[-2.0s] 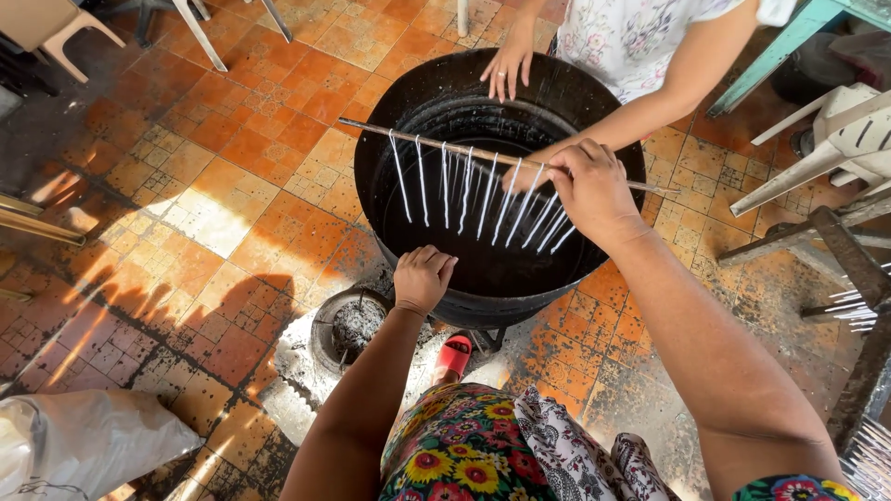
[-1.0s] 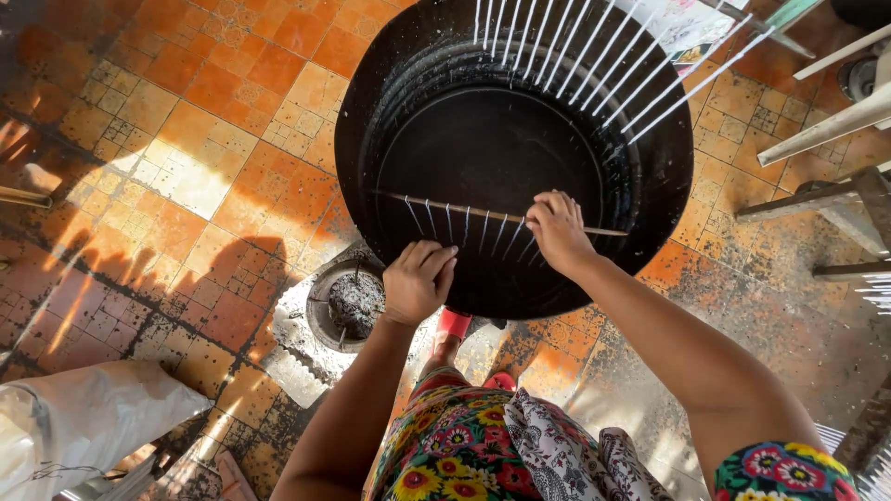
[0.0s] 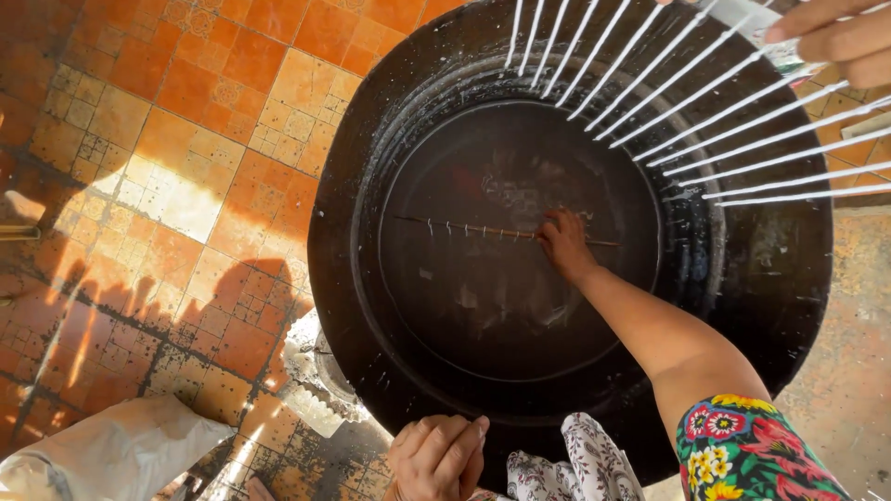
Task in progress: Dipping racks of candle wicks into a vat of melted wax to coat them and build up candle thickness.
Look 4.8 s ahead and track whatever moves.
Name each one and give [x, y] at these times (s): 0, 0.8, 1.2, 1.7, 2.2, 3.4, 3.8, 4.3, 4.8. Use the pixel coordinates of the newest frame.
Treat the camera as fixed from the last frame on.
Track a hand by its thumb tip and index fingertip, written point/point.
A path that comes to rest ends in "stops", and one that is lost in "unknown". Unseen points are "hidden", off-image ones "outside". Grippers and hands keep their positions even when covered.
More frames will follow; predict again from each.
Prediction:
wooden stick with hanging white candle wicks: [504, 232] [519, 251] [549, 267] [608, 379] [617, 471] [629, 451] [630, 426] [568, 365] [534, 276]
left hand: [480, 435]/[486, 421] [474, 440]/[481, 432] [474, 416]/[477, 409] [524, 420]/[524, 413] [532, 470]/[530, 457] [520, 423]/[509, 414] [522, 369]/[529, 360] [504, 336]/[505, 330] [500, 267]/[497, 261]
right hand: [538, 239]/[541, 235] [558, 261]/[557, 259] [592, 287]/[599, 282] [666, 362]/[677, 343] [709, 498]/[714, 465] [724, 498]/[729, 470] outside/[870, 494] [650, 416]/[642, 415] [650, 406]/[638, 413]

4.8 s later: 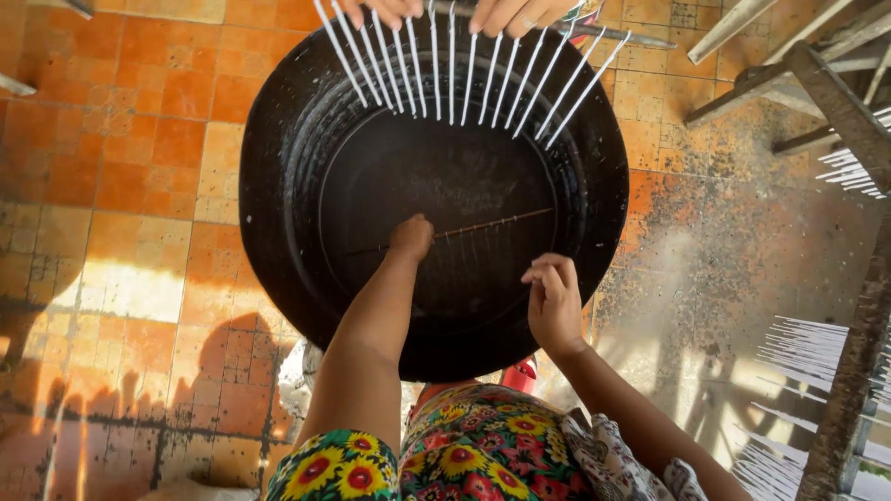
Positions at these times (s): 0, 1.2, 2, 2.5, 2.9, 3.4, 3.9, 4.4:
wooden stick with hanging white candle wicks: [457, 232] [445, 256] [455, 272] [451, 291] [437, 159] [802, 426] outside outside
left hand: [426, 233]/[424, 231] [421, 265]/[417, 258] [408, 295]/[407, 284] [415, 320]/[408, 302] [373, 187]/[373, 158] [731, 433]/[716, 393] outside outside
right hand: [540, 277]/[529, 282] [592, 322]/[583, 342] [647, 453]/[646, 461] [639, 491]/[638, 479] outside outside outside outside

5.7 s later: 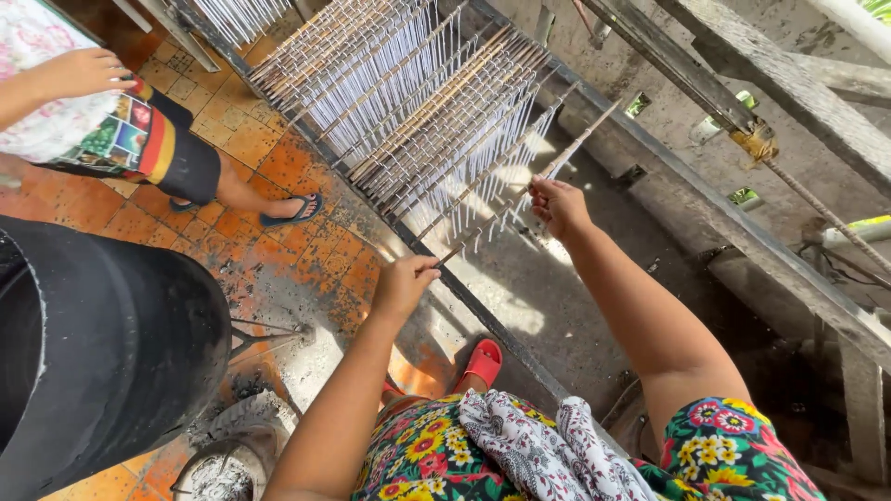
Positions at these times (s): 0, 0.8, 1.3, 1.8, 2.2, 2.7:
right hand: [532, 176]/[536, 184] [527, 178]/[530, 184] [528, 178]/[532, 185] [530, 251]/[534, 260] [529, 389]/[538, 405] [577, 403]/[550, 387]

